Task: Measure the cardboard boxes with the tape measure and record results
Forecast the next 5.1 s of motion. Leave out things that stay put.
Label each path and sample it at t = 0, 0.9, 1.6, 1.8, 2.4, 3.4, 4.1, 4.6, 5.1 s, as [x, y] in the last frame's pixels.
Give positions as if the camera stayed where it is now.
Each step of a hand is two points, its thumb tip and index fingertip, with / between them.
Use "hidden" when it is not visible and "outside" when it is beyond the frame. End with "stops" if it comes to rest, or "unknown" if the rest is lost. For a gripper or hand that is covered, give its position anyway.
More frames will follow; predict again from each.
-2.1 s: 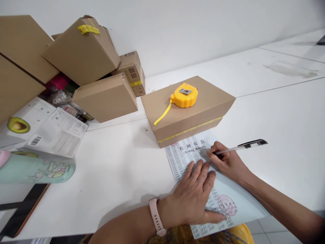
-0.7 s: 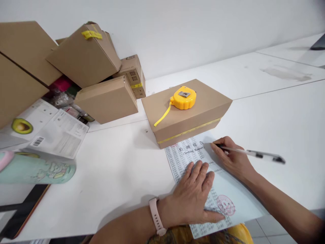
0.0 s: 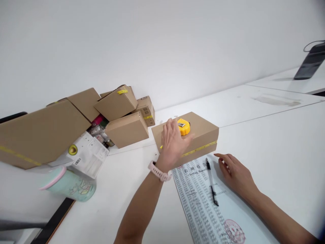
yellow tape measure: [183, 127] [181, 147] [139, 141] [139, 144] [148, 141] [194, 198] [206, 162] [219, 162] [219, 163]
right hand: [220, 162]/[214, 157] [195, 141]/[197, 154] [203, 113]/[209, 115] [201, 119]/[205, 121] [200, 119]/[203, 123] [182, 113]/[183, 119] [176, 114]/[173, 119] stops

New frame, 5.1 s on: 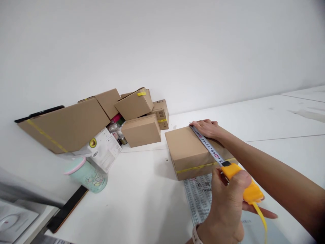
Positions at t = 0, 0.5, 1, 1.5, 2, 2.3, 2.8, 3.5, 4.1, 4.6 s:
yellow tape measure: [243, 184] [239, 189] [173, 179] [165, 157] [256, 233] [256, 234] [259, 237] [259, 236] [264, 236] [262, 235]
cardboard box with yellow tape stripe: [198, 152] [198, 152] [201, 149] [204, 142] [206, 143] stops
left hand: [250, 173]/[240, 168] [249, 186]/[234, 177] [178, 177]/[172, 166] [176, 156]/[167, 147] outside/[249, 213] outside/[248, 211] outside/[252, 213] outside/[254, 216] outside/[261, 220] outside/[250, 207]
right hand: [193, 123]/[190, 126] [201, 115]/[195, 117] [241, 142]/[228, 141] [222, 128]/[221, 115] [228, 125]/[224, 115] [227, 125]/[224, 116] [227, 126]/[219, 116] stops

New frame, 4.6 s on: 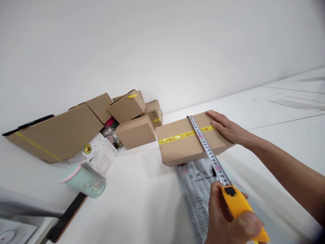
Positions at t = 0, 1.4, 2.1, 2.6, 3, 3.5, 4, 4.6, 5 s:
yellow tape measure: [243, 212] [165, 158] [179, 169] [183, 134] [179, 132] stops
black and clear pen: [214, 174] [214, 174] [214, 174] [214, 174] [214, 174] [237, 183] [223, 174] stops
cardboard box with yellow tape stripe: [195, 138] [187, 140] stops
left hand: [260, 220]/[233, 190] [174, 164]/[162, 144] [179, 179]/[188, 152] [187, 143]/[183, 122] [181, 138]/[181, 128] [208, 202]/[211, 198] stops
right hand: [211, 121]/[205, 112] [215, 159]/[222, 167] [248, 127]/[243, 133] [188, 118]/[192, 126] [205, 170]/[220, 173] [241, 181]/[233, 174] [209, 173]/[214, 176] [211, 180]/[222, 187] [210, 179]/[222, 188]

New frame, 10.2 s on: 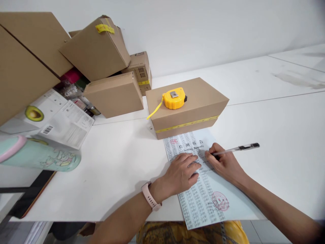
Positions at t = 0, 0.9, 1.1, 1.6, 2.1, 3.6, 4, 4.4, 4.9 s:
yellow tape measure: [175, 98] [175, 98] [175, 98] [175, 98] [175, 98] [176, 102] [124, 105] [128, 107] [136, 107]
black and clear pen: [234, 150] [236, 148] [235, 149] [234, 148] [241, 156] [209, 165] stops
left hand: [198, 173]/[201, 168] [197, 173]/[200, 168] [198, 173]/[201, 168] [198, 173]/[200, 168] [197, 172]/[200, 168] [186, 80]/[177, 89] [122, 92]/[124, 95] unknown
right hand: [205, 152]/[213, 159] [205, 151]/[213, 157] [205, 151]/[214, 157] [205, 152]/[213, 158] [212, 146]/[213, 146] [209, 81]/[210, 95] [219, 73]/[221, 79] [207, 86]/[210, 91] [206, 86]/[210, 92]

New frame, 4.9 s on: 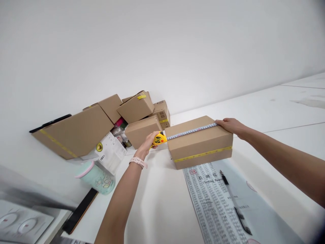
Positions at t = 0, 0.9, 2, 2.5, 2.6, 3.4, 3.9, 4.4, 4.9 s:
yellow tape measure: [159, 140] [225, 191] [227, 169] [202, 182] [184, 184] [169, 160] [236, 199] [250, 208] [250, 209]
cardboard box with yellow tape stripe: [200, 142] [200, 142] [200, 142] [200, 142] [200, 142] [201, 138] [198, 135] [198, 135] [200, 137]
right hand: [214, 122]/[219, 126] [200, 110]/[200, 116] [189, 122]/[187, 123] [223, 103]/[216, 104] [240, 110]/[232, 112] [221, 125]/[221, 125] [215, 124]/[218, 126] [215, 123]/[216, 121] [211, 122]/[197, 112]

